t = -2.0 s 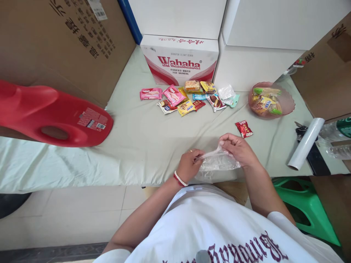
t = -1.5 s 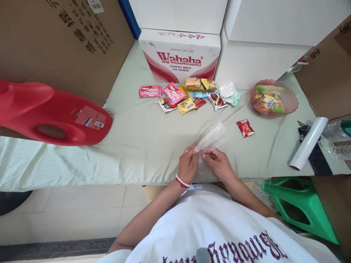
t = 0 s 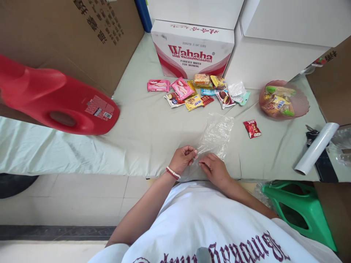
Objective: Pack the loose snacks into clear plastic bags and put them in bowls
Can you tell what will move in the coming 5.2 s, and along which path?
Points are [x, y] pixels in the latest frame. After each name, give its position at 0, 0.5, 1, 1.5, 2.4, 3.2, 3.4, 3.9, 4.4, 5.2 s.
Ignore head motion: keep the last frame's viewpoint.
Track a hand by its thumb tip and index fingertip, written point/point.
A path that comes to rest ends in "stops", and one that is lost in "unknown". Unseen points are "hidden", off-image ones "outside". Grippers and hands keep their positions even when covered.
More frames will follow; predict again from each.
clear plastic bag: [214, 139] [211, 147] [217, 146] [218, 146] [204, 146] [204, 146] [204, 146] [207, 144] [203, 135] [206, 140]
white and purple snack packet: [224, 98] [224, 98] [224, 98] [224, 98] [231, 101] [202, 142] [205, 143] stops
left hand: [200, 150]/[196, 153] [192, 157]/[191, 156] [194, 145]/[199, 139] [204, 149]/[201, 135] [196, 154]/[190, 140] [193, 154]/[188, 139] [188, 161]/[194, 148] [180, 156]/[183, 159] [184, 133]/[183, 136] [194, 133]/[192, 129]
right hand: [200, 164]/[198, 166] [224, 157]/[223, 160] [241, 138]/[243, 131] [247, 150]/[245, 152] [232, 105]/[233, 101] [205, 148]/[200, 133] [214, 158]/[211, 139] [232, 159]/[226, 160] [211, 123]/[210, 115] [203, 125]/[202, 125]

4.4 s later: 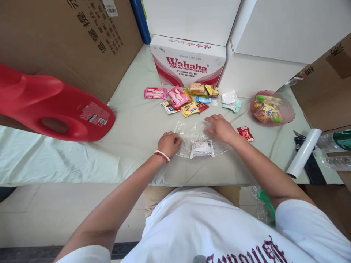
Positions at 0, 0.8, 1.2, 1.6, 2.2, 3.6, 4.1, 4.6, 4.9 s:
clear plastic bag: [200, 141] [203, 146] [201, 146] [190, 148] [193, 150] [212, 145] [306, 107] [278, 107] [283, 108]
white and purple snack packet: [202, 149] [202, 149] [202, 149] [197, 148] [198, 149] [212, 146] [305, 107] [278, 107] [282, 108]
left hand: [180, 139]/[179, 142] [191, 139]/[189, 135] [187, 137]/[184, 137] [179, 140]/[178, 139] [184, 140]/[175, 138] [215, 160]/[216, 151] [159, 169]/[159, 166] [159, 172]/[162, 168] [159, 171]/[162, 170]
right hand: [207, 129]/[206, 122] [199, 131]/[199, 131] [198, 130]/[196, 131] [203, 153]/[193, 153] [204, 154]/[192, 154] [212, 152]/[207, 144] [313, 102]/[315, 96] [290, 101]/[297, 100] [238, 101]/[235, 98]

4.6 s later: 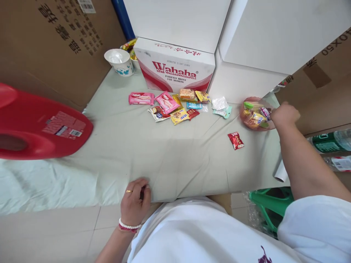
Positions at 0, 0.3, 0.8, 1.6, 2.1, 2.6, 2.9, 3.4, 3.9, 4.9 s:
clear plastic bag: hidden hidden [199, 123] [187, 156] [201, 153] [198, 162] [191, 168] [172, 185] [181, 180] [184, 169]
folded clear plastic bag: [219, 104] [219, 104] [199, 123] [187, 156] [204, 150] [203, 157] [197, 161] [203, 139] stops
small folded clear plastic bag: hidden hidden [200, 123] [198, 130] [197, 135] [197, 135] [197, 135] [199, 131] [202, 127] [202, 127]
left hand: [147, 187]/[149, 183] [147, 187]/[149, 185] [159, 180]/[162, 181] [184, 162]/[186, 164] [188, 163]/[187, 164] [182, 160]/[187, 166] [179, 170]/[176, 173] [165, 187]/[160, 188] [181, 181]/[175, 173] [177, 168]/[175, 164]
right hand: [276, 109]/[281, 107] [228, 107]/[225, 104] [209, 124]/[210, 126] [192, 157]/[193, 145] [215, 151]/[218, 147] [211, 154]/[213, 152] [218, 149]/[221, 149] [201, 138]/[198, 137] [183, 188]/[183, 182] [197, 179]/[192, 176]

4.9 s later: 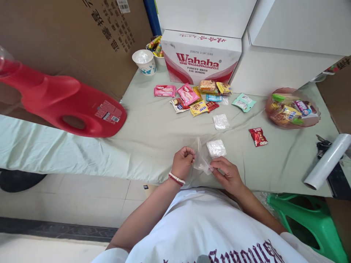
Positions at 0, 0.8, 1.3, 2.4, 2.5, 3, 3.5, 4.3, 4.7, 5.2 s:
clear plastic bag: [201, 159] [189, 169] [195, 165] [190, 152] [192, 145] [199, 137] [207, 127] [194, 150] [202, 148] [202, 146]
folded clear plastic bag: [216, 148] [216, 148] [216, 148] [216, 148] [216, 148] [216, 148] [216, 148] [216, 148] [228, 125] [230, 126]
small folded clear plastic bag: [220, 122] [220, 122] [220, 122] [220, 122] [220, 122] [220, 122] [220, 122] [220, 122] [229, 113] [231, 112]
left hand: [194, 157]/[193, 153] [185, 149]/[188, 151] [179, 148]/[184, 148] unknown
right hand: [213, 169]/[208, 166] [207, 163]/[205, 164] [210, 163]/[210, 165] [206, 138]/[207, 139] [214, 136]/[217, 138] [215, 136]/[218, 137] [225, 133]/[224, 136] [219, 154]/[220, 156] [226, 117]/[225, 114] [178, 160]/[171, 151]

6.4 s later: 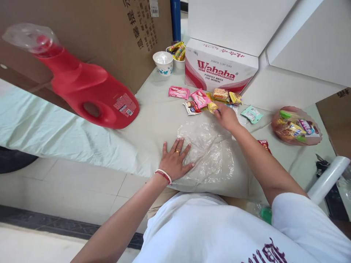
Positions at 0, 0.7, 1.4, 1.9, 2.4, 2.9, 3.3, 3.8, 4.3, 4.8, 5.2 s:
yellow snack packet: [212, 107] [196, 153] stops
yellow snack packet: [235, 98] [235, 98] [211, 145] [199, 153] [199, 152] [206, 153] [206, 153] [206, 153] [206, 153] [203, 150] [202, 149]
clear plastic bag: [207, 152] [207, 152] [207, 152] [207, 152] [207, 152] [204, 154] [203, 150] [201, 145] [202, 149] [199, 152] [201, 152]
right hand: [213, 111]/[211, 105] [215, 126]/[213, 125] [212, 137]/[207, 139] [199, 162]/[196, 147] [198, 159]/[194, 143] [222, 179]/[217, 181] [223, 153]/[222, 155] [215, 135]/[213, 132] [201, 133]/[200, 132] [203, 160]/[193, 159] [201, 161]/[191, 160]

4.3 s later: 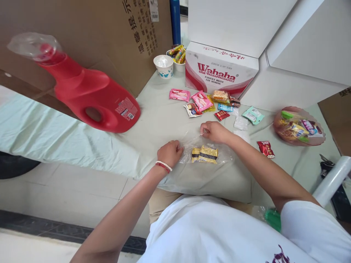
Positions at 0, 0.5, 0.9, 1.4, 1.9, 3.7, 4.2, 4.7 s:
yellow snack packet: [196, 155] [197, 155] [197, 154] [205, 148] [205, 151] [320, 131] [311, 127] [302, 124]
yellow snack packet: [208, 154] [205, 153] [205, 152] [207, 149] [212, 154] [333, 130] [320, 125] [308, 121]
clear plastic bag: [204, 151] [201, 155] [203, 154] [212, 151] [209, 153] [325, 131] [314, 127] [304, 123]
left hand: [182, 148]/[179, 152] [176, 149]/[180, 147] [187, 150]/[179, 149] [200, 152]/[207, 151] [206, 155]/[195, 138] unknown
right hand: [203, 135]/[202, 134] [205, 163]/[195, 161] [203, 163]/[193, 162] [201, 171]/[195, 168] [219, 154]/[218, 155] [328, 134]/[335, 131] unknown

